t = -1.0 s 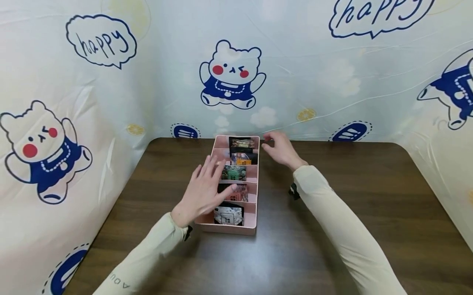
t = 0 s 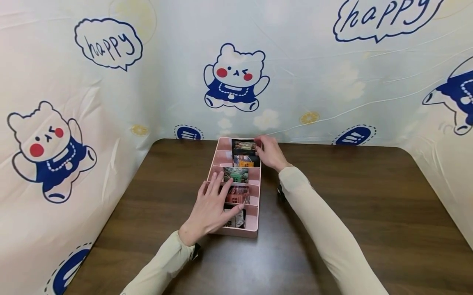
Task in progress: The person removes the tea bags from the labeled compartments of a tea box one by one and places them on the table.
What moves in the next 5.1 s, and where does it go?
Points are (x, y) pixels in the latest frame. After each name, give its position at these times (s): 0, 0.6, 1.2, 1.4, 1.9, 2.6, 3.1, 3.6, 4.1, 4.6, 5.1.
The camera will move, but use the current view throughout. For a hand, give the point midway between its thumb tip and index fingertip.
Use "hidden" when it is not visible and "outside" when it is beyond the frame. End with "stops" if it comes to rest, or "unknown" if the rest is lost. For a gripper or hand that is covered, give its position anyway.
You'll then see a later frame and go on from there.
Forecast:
tea bag with pale yellow label: (245, 147) (245, 147) (244, 148) (244, 147) (245, 147) (247, 148) (250, 143) (256, 136) (270, 137) (278, 143) (280, 150)
right hand: (248, 143) (247, 144) (246, 148) (247, 148) (248, 148) (251, 144) (253, 139) (260, 132) (275, 131) (283, 135) (285, 140)

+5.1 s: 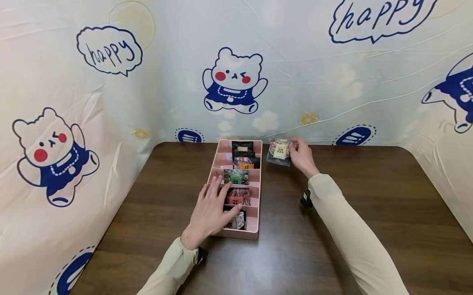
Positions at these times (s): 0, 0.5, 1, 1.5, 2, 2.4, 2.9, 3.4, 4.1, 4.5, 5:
tea bag with pale yellow label: (279, 152) (279, 162) (280, 165) (279, 166) stops
right hand: (284, 141) (281, 152) (283, 155) (282, 157) (281, 157) (280, 159) (280, 159) (276, 152) (251, 142) (247, 144) (245, 143)

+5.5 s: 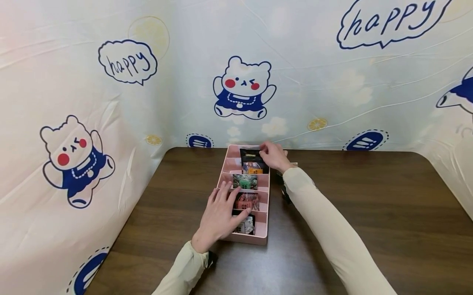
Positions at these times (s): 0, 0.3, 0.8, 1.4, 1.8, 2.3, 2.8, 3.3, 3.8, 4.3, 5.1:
tea bag with pale yellow label: (251, 155) (250, 155) (254, 154) (259, 149) (260, 147) (264, 143) (274, 144) (286, 147) (297, 154) (308, 161) (319, 170)
right hand: (252, 149) (251, 154) (255, 150) (262, 145) (264, 142) (268, 140) (277, 140) (289, 139) (299, 144) (309, 150) (319, 159)

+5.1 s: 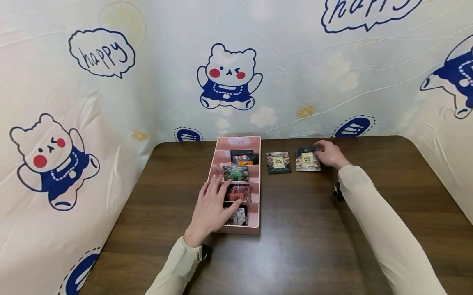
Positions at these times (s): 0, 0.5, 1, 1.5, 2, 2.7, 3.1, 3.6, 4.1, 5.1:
right hand: (309, 148) (310, 150) (308, 151) (310, 152) (309, 151) (276, 146) (254, 148) (242, 155) (243, 156) (244, 161)

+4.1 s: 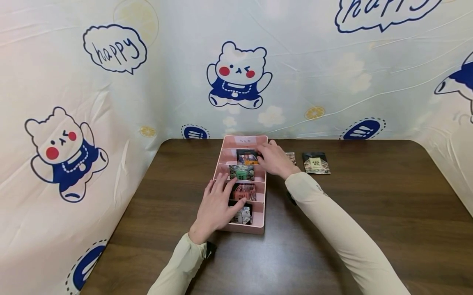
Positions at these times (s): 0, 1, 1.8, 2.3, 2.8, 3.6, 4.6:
tea bag with orange label: (249, 159) (250, 159) (250, 159) (251, 158) (253, 155) (257, 148) (272, 148)
right hand: (249, 155) (251, 160) (251, 159) (251, 156) (252, 151) (258, 145) (273, 147)

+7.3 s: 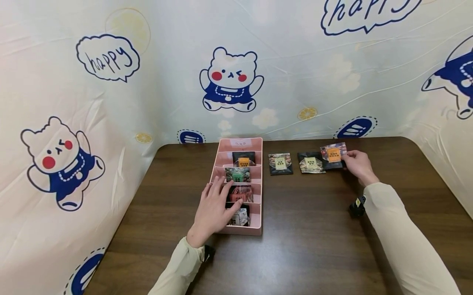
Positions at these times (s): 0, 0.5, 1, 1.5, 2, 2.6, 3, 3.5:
tea bag with orange label: (334, 156) (339, 160) (342, 162) stops
right hand: (338, 155) (345, 159) (348, 163) (348, 164) (349, 165) (350, 163) (338, 152) (295, 147)

